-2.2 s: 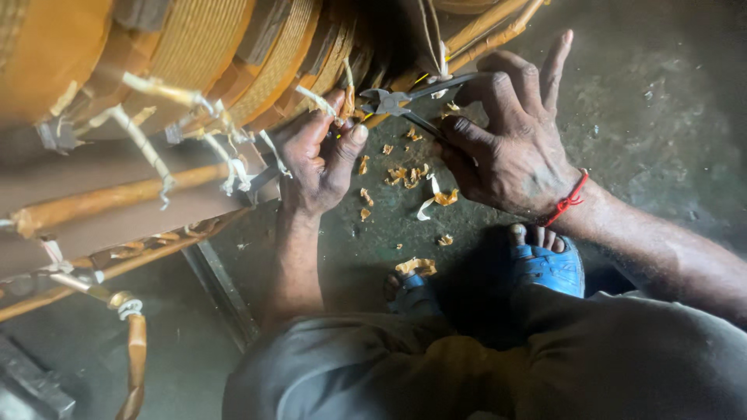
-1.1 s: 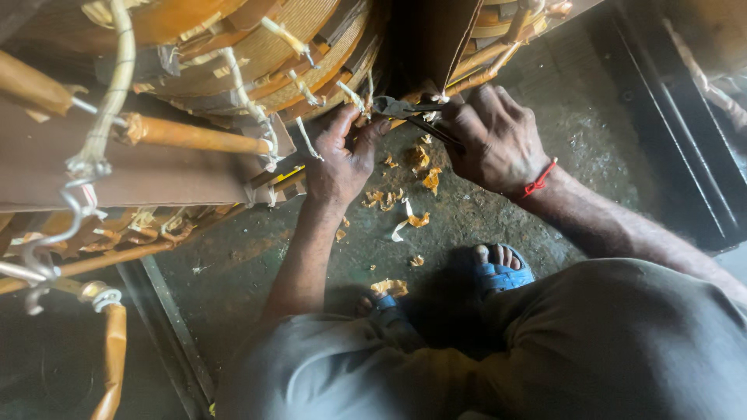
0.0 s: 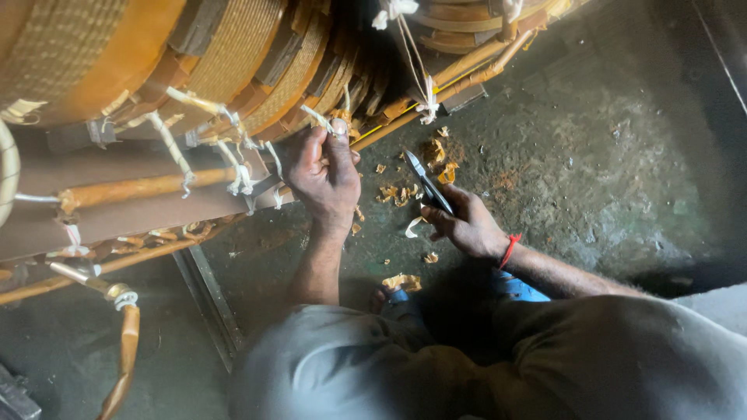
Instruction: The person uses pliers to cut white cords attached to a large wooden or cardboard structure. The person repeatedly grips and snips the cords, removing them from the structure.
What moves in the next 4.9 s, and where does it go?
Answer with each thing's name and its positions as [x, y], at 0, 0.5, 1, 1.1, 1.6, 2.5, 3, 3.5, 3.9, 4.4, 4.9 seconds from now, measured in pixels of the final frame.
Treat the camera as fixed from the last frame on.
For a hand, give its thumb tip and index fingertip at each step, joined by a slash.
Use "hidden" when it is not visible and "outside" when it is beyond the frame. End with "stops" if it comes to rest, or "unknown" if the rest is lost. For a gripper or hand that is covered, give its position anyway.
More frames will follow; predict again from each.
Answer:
metal cutting pliers: [427, 184] [433, 188] [413, 205] [419, 207] [416, 211] [442, 207] [438, 202] [438, 209] [436, 210] [436, 213] [437, 216]
crumpled brown paper wrapping: [341, 120] [345, 127] [336, 137] [336, 137] [339, 137] [344, 137] [352, 139] [366, 137] [354, 132] [354, 129] [349, 127]
left hand: [338, 131]/[338, 128] [338, 140]/[332, 127] [369, 184]/[370, 176] [391, 211]/[390, 202] [356, 139]/[346, 147] [335, 152]/[349, 153] [399, 215]/[390, 197] [356, 152]/[364, 145] [356, 145]/[358, 138] [351, 145]/[359, 132] [359, 148]/[356, 138]
right hand: [425, 212]/[424, 205] [428, 216]/[429, 204] [418, 231]/[411, 213] [421, 232]/[418, 218] [414, 235]/[416, 219] [436, 232]/[435, 216] [435, 231]/[436, 219] [428, 231]/[429, 223] [428, 235]/[429, 226] [432, 239]/[434, 232] [430, 241]/[432, 234]

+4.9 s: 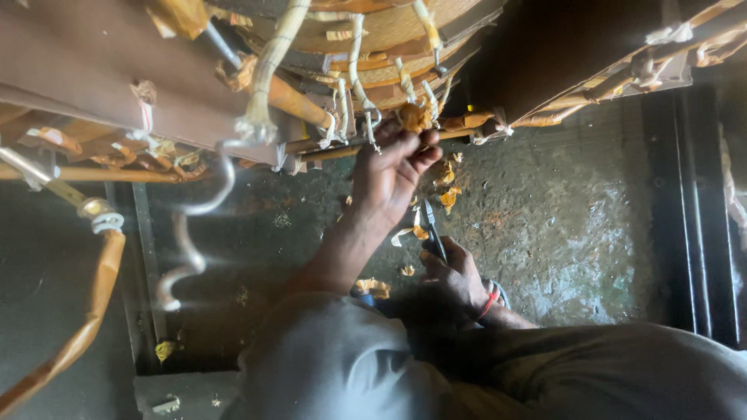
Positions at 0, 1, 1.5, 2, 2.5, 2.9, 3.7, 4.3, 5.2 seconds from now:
metal cutting pliers: [433, 231] [434, 234] [427, 233] [439, 253] [431, 233] [429, 232] [435, 233] [456, 212] [442, 153]
crumpled brown paper wrapping: [412, 117] [463, 230] stops
left hand: [409, 141]/[408, 130] [431, 168]/[423, 145] [423, 123]/[418, 115] [467, 210]/[459, 214] [413, 124]/[421, 110] [439, 120]/[441, 114] [431, 138]/[432, 128] [443, 179]/[437, 184] [406, 116]/[433, 113]
right hand: [422, 254]/[421, 247] [424, 256]/[424, 246] [422, 261]/[421, 249] [430, 262]/[427, 247] [425, 259]/[424, 249] [424, 259]/[425, 248] [427, 257]/[426, 248] [444, 236]/[451, 231] [441, 189]/[452, 198]

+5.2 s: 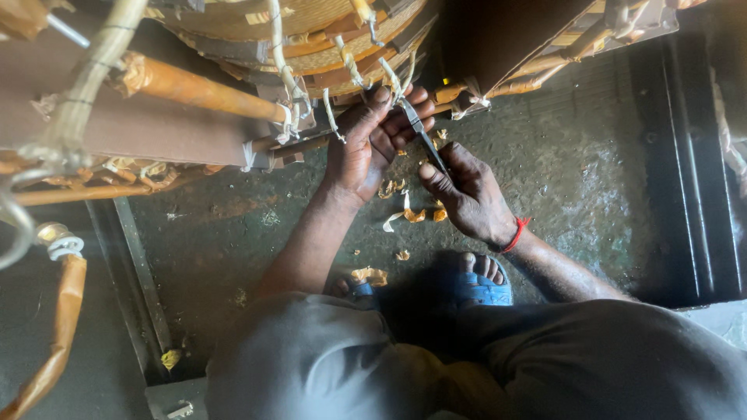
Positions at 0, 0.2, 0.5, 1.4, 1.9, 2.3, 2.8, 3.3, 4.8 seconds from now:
metal cutting pliers: [423, 133] [426, 137] [411, 151] [431, 137] [417, 142] [419, 163] [406, 157] [404, 158] [446, 115]
left hand: [378, 98]/[408, 91] [379, 98]/[409, 92] [380, 101]/[407, 95] [385, 98]/[411, 94] [383, 99]/[412, 103] [381, 93]/[412, 103] [384, 106]/[411, 106] [385, 104]/[408, 107] [390, 95]/[405, 110]
right hand: [424, 171]/[438, 179] [422, 179]/[442, 187] [402, 192]/[425, 198] [465, 141]/[457, 163] [429, 184]/[436, 175] [453, 175]/[428, 181] [432, 174]/[421, 196] [428, 174]/[414, 197] [509, 146]/[507, 132]

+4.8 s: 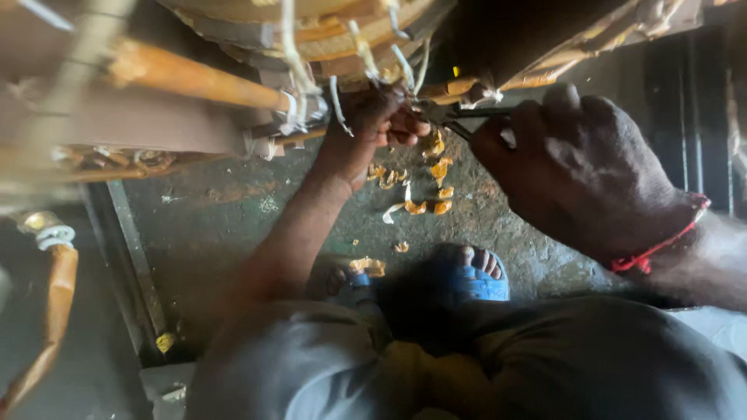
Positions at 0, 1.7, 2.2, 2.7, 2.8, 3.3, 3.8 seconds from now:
metal cutting pliers: [455, 118] [427, 161] [455, 128] [440, 179] [440, 174] [447, 158] [448, 151]
left hand: [397, 92]/[412, 108] [399, 102]/[416, 103] [391, 102]/[407, 108] [398, 100]/[417, 112] [401, 101]/[418, 114] [407, 103]/[420, 110] [414, 125]/[434, 116]
right hand: [519, 157]/[518, 142] [447, 202]/[438, 193] [464, 147]/[477, 99] [459, 231]/[410, 179] [465, 230]/[413, 177] [467, 217]/[432, 170] [458, 197]/[446, 162]

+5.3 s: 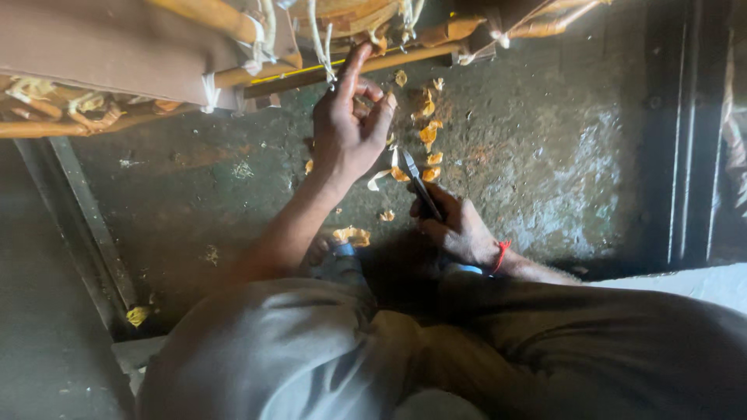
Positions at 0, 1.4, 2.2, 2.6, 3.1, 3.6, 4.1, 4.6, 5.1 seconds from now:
metal cutting pliers: [419, 184] [417, 176] [424, 142] [390, 120] [389, 100] [392, 107] [398, 119] [412, 107] [428, 146]
crumpled brown paper wrapping: [378, 45] [360, 47] [380, 56] [387, 50] [393, 55] [393, 51] [387, 47] [380, 48] [382, 51]
left hand: [390, 101]/[367, 59] [370, 70]/[352, 53] [393, 86]/[371, 50] [384, 103]/[371, 44] [380, 100]/[365, 83] [378, 105]/[375, 50] [381, 100]/[376, 54] [372, 93]/[365, 53] [379, 81]/[367, 55]
right hand: [426, 225]/[415, 183] [426, 218]/[413, 183] [423, 178]/[439, 154] [431, 180]/[405, 158] [443, 168]/[406, 143] [444, 158]/[410, 146] [404, 172]/[400, 154] [430, 163]/[426, 155] [429, 203]/[429, 193]

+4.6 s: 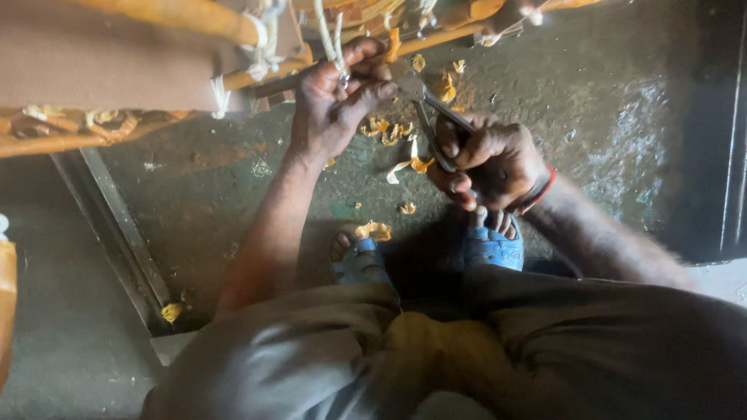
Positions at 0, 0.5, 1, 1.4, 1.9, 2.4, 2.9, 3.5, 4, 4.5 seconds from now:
metal cutting pliers: [430, 107] [449, 145] [438, 155] [454, 128] [439, 139] [447, 144] [447, 147] [453, 150] [445, 155] [443, 159]
left hand: [387, 93]/[378, 51] [393, 81]/[380, 54] [368, 65]/[377, 42] [379, 104]/[386, 106] [389, 74]/[386, 66] [386, 70]/[390, 69] [397, 62]/[386, 45] [364, 59]/[369, 50] [374, 57]/[370, 53] [377, 42]/[371, 38]
right hand: [450, 166]/[445, 158] [451, 205]/[451, 194] [445, 206]/[440, 201] [450, 186]/[444, 176] [439, 192]/[433, 182] [442, 192]/[438, 184] [444, 192]/[438, 183] [443, 194]/[439, 183] [439, 201]/[434, 192] [438, 201]/[432, 193]

